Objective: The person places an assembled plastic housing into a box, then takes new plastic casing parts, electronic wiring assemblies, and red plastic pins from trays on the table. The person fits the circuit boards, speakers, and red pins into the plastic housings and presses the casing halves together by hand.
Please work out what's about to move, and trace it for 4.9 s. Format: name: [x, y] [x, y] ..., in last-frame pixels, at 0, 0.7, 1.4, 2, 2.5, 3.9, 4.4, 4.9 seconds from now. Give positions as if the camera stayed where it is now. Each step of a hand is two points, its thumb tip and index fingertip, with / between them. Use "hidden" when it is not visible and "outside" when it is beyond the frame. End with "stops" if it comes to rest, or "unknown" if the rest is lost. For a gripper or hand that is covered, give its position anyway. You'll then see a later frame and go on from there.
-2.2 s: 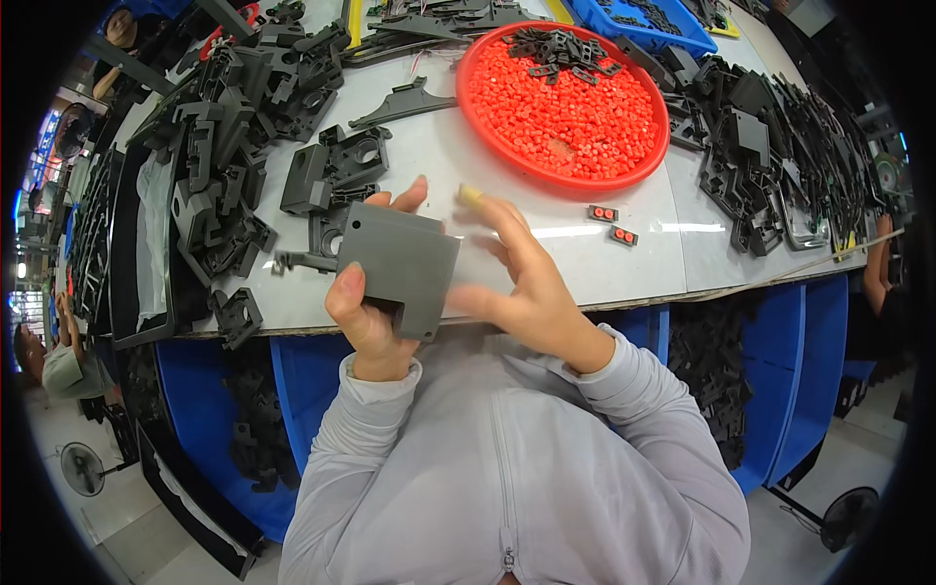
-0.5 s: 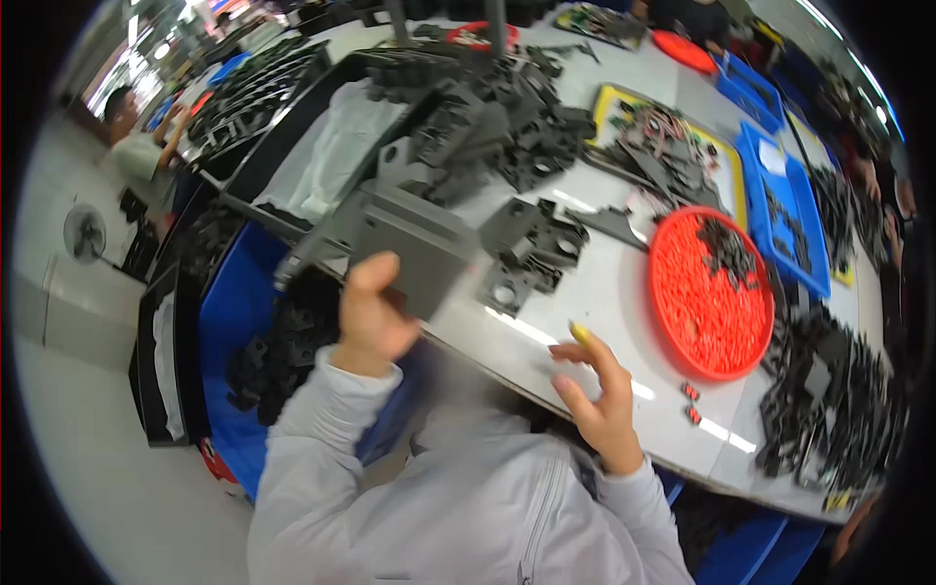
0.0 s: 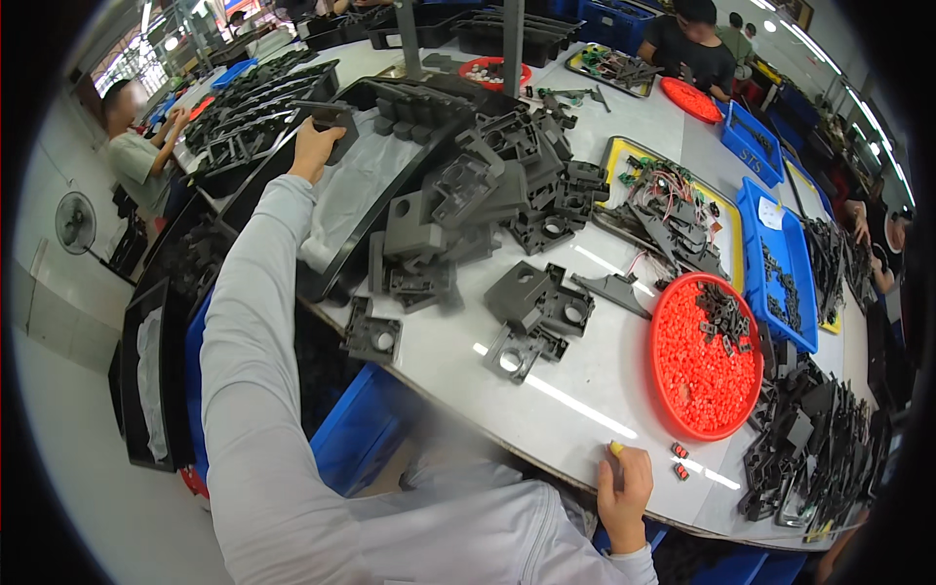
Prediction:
assembled dark gray plastic housing: [331, 129] [355, 102] [364, 100] [374, 99] stops
left hand: [345, 130]/[335, 118] [365, 114]/[352, 102] [428, 91]/[428, 56] outside [562, 51]/[575, 41] [479, 103]/[509, 92] [476, 115]/[509, 103] [468, 106]/[498, 99]
right hand: [608, 465]/[616, 449] [605, 466]/[609, 454] [598, 466]/[600, 452] [594, 478]/[598, 466] [596, 476]/[606, 468] [576, 530]/[576, 518] [584, 522]/[587, 507] [580, 520]/[584, 503]

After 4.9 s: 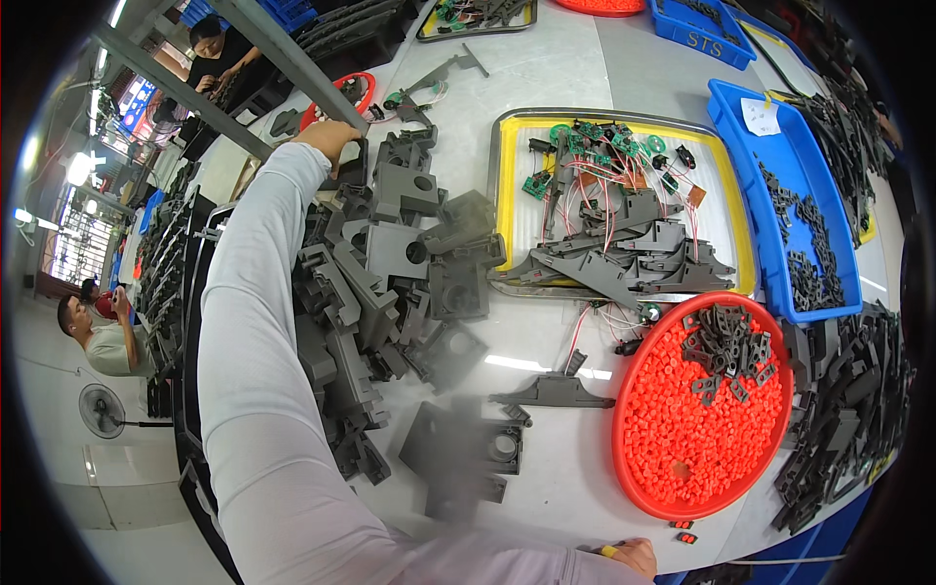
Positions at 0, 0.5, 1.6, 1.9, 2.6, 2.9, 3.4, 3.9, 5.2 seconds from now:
dark gray casing half with round hole: [464, 494] [464, 494] [464, 494] [464, 494] [458, 492] [466, 487] [472, 492] [473, 491] [434, 563]
gray plastic rail with wired circuit board and speaker: [556, 390] [556, 390] [556, 390] [556, 390] [556, 390] [556, 390] [556, 390] [556, 390] outside
gray plastic rail with wiring: [589, 272] [589, 272] [589, 272] [589, 272] [589, 272] [589, 272] [587, 245] [631, 117] hidden
left hand: [324, 172]/[353, 138] [354, 154]/[358, 140] [323, 148]/[319, 129] [291, 154]/[280, 137] [463, 501]/[427, 470] [472, 494]/[441, 467] [472, 509]/[443, 483] [467, 505]/[439, 483] [405, 569]/[429, 502]
right hand: [605, 562]/[604, 550] [603, 559]/[603, 546] [608, 556]/[610, 547] [607, 543]/[611, 543] [598, 557]/[597, 551] [603, 506]/[599, 488] [603, 260]/[604, 219] [632, 124]/[633, 113] [714, 537]/[678, 486]

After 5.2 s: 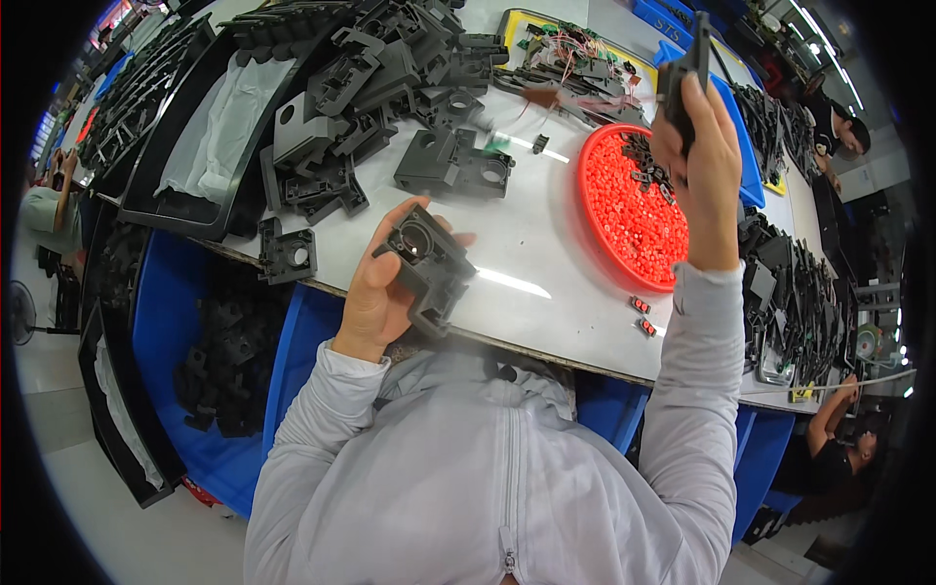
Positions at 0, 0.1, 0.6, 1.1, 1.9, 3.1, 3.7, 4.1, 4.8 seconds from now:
dark gray casing half with round hole: [427, 266] [425, 271] [476, 292] [497, 313] [505, 322] [513, 320] [490, 302] [485, 287] [507, 313]
gray plastic rail with wired circuit board and speaker: [690, 88] [669, 117] [527, 277] [554, 302] [554, 315] [554, 322] [603, 315] [610, 269] [550, 307]
left hand: [398, 258]/[428, 198] [382, 254]/[429, 195] [501, 324]/[495, 227] [526, 348]/[527, 244] [522, 367]/[543, 271] [534, 366]/[548, 268] [524, 336]/[529, 253] [518, 328]/[518, 233] [531, 358]/[545, 299]
right hand: [689, 85]/[656, 79] [676, 124]/[644, 119] [544, 299]/[534, 267] [562, 321]/[558, 291] [563, 337]/[560, 305] [567, 338]/[562, 311] [589, 366]/[577, 294] [587, 284]/[593, 258] [557, 325]/[556, 300]

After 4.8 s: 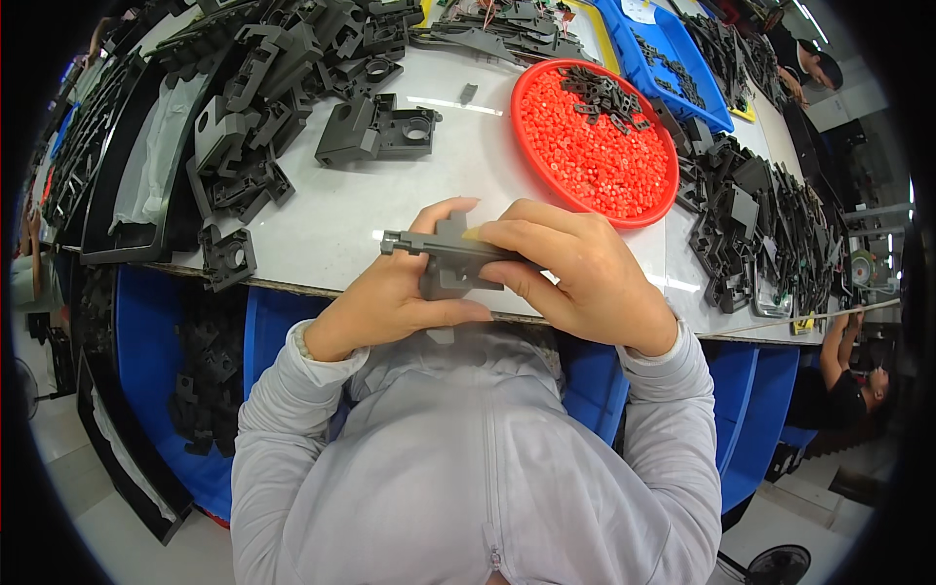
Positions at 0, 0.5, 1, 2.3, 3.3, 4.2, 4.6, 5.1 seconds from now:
dark gray casing half with round hole: [448, 275] [467, 290] [449, 289] [475, 235] [479, 238] [455, 241] [453, 251] [442, 256]
gray plastic rail with wired circuit board and speaker: [465, 254] [468, 261] [429, 230] [455, 259] [464, 262] [428, 175] [413, 183] [411, 191]
small black holder with two red pins: [627, 269] [627, 269] [624, 266] hidden hidden [515, 240] [511, 248] [499, 253]
left hand: [479, 321]/[485, 252] [483, 333]/[492, 282] [459, 312]/[457, 189] [491, 336]/[484, 163] [491, 337]/[494, 177] [434, 249]/[457, 146] [438, 252]/[459, 146] [435, 254]/[457, 155]
right hand: [493, 277]/[485, 248] [497, 286]/[484, 253] [632, 273]/[639, 253] [530, 299]/[527, 276] [518, 296]/[524, 280] [503, 288]/[493, 244] [481, 313]/[448, 307] [492, 273]/[465, 327]

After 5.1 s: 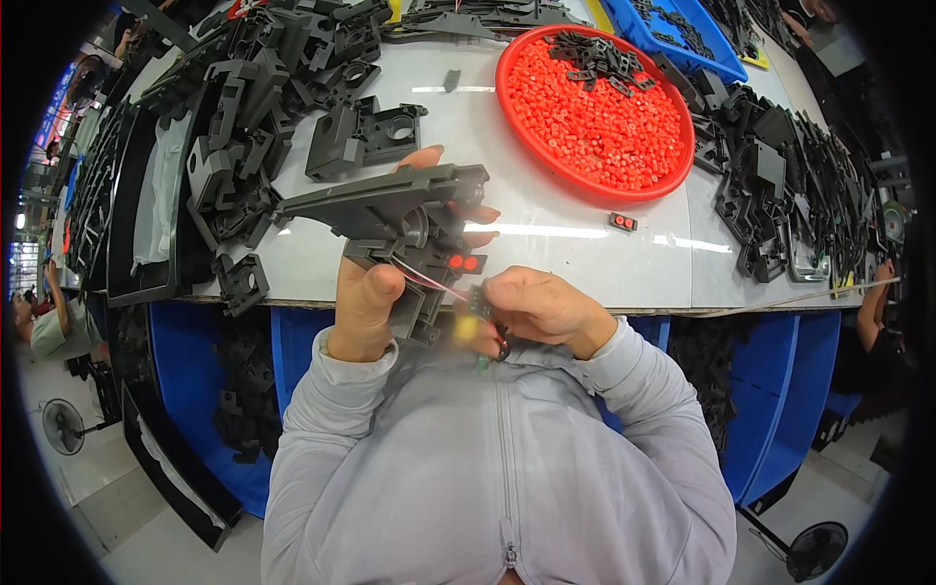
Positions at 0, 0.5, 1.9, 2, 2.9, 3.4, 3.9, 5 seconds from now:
dark gray casing half with round hole: [418, 268] [413, 257] [424, 250] [423, 252] [433, 250] [424, 242] [420, 249] [437, 275]
gray plastic rail with wired circuit board and speaker: [383, 202] [365, 208] [389, 284] [383, 286] [383, 291] [375, 264] [373, 254] [398, 227]
left hand: [390, 277]/[432, 152] [411, 253]/[411, 156] [450, 295]/[419, 162] [449, 298]/[417, 162] [452, 296]/[420, 173] [432, 271]/[428, 169] [421, 275]/[434, 178] [423, 264]/[463, 206]
right hand: [486, 273]/[467, 330] [498, 289]/[474, 301] [487, 268]/[498, 244] [487, 269]/[497, 244] [480, 273]/[490, 238] [533, 245]/[521, 205] [555, 229]/[544, 199] [452, 232]/[451, 210]

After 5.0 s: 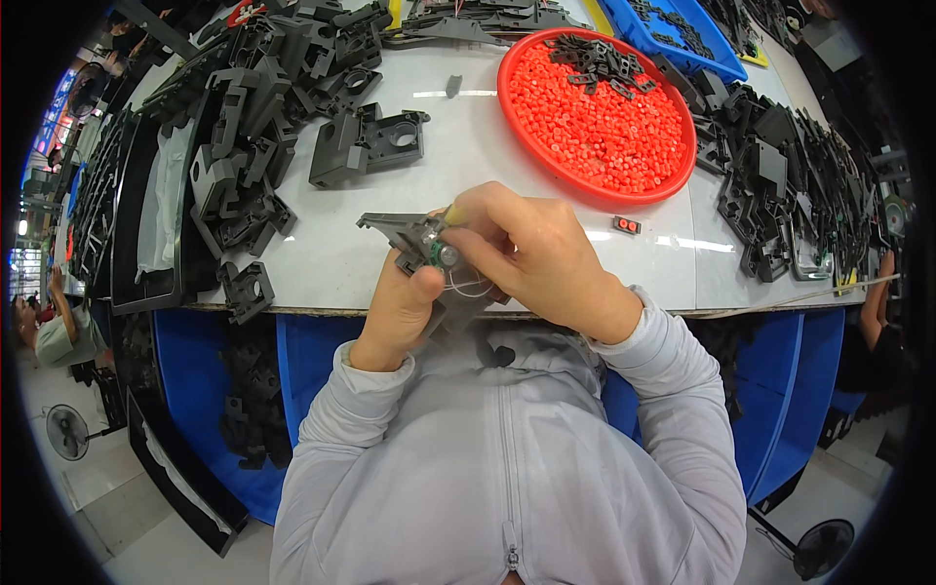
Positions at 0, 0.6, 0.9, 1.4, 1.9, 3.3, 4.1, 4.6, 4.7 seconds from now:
dark gray casing half with round hole: [443, 281] [421, 253] [427, 259] [427, 264] [439, 259] [429, 252] [440, 243] [442, 250] [435, 248]
gray plastic rail with wired circuit board and speaker: [404, 234] [356, 247] [361, 263] [369, 278] [385, 276] [387, 283] [384, 253] [376, 253] [371, 244]
left hand: [429, 271]/[468, 212] [420, 226]/[424, 177] [426, 235]/[423, 181] [427, 240]/[422, 183] [437, 242]/[433, 184] [429, 233]/[417, 188] [436, 223]/[432, 181] [434, 225]/[433, 182] [428, 221]/[431, 179]
right hand: [457, 238]/[456, 217] [563, 245]/[557, 258] [560, 238]/[549, 246] [538, 252]/[539, 259] [477, 304]/[485, 311] [471, 318]/[445, 264] [517, 292]/[496, 227] [548, 272]/[536, 224] [635, 229]/[649, 193]

